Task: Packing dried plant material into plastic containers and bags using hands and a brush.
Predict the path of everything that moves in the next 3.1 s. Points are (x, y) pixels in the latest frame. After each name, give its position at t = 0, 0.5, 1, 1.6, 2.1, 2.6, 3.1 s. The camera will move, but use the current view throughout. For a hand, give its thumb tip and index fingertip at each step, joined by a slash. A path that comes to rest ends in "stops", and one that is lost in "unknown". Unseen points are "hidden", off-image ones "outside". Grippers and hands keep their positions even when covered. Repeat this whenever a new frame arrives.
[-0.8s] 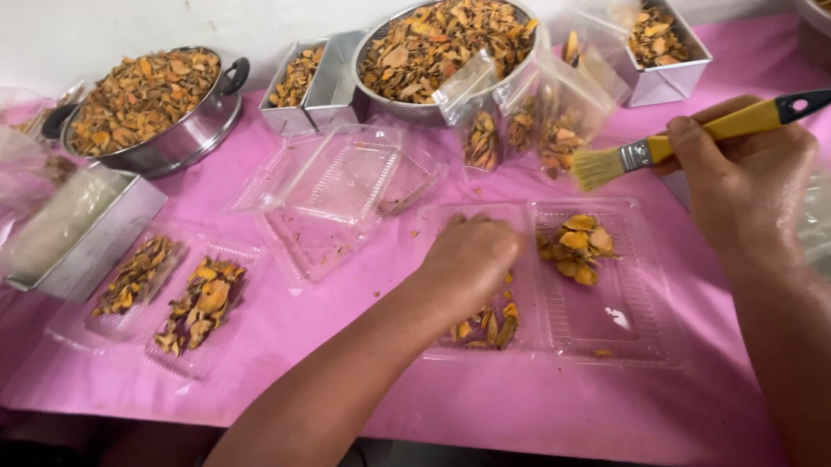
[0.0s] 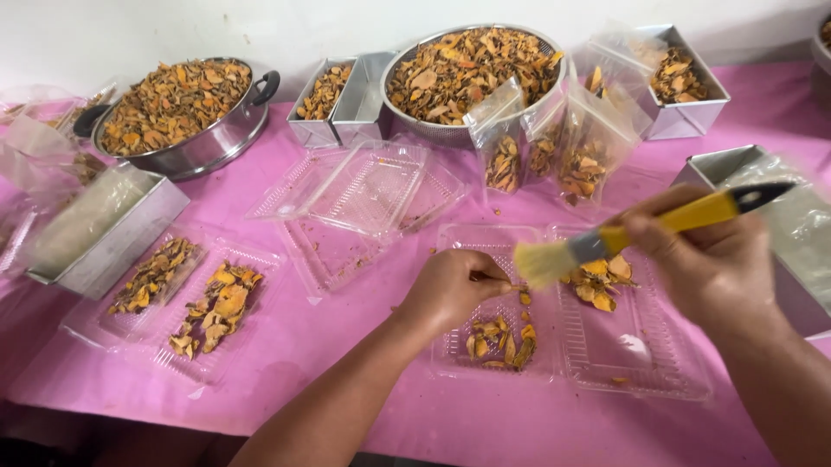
yellow-handled paintbrush: (653, 227) (638, 216) (718, 177) (671, 194) (666, 203) (608, 258) (611, 243)
small dried orange plant slice: (510, 287) (528, 265) (592, 248) hidden hidden hidden hidden
left hand: (508, 289)/(509, 283) (522, 271)/(518, 262) (581, 276)/(575, 273) (457, 339)/(467, 352) (452, 325)/(476, 333) (481, 270)/(484, 262) (490, 273)/(493, 258)
right hand: (625, 226)/(626, 220) (619, 224)/(616, 220) (690, 165)/(691, 171) (643, 186)/(651, 189) (635, 196)/(639, 204) (584, 260)/(581, 267) (595, 239)/(593, 236)

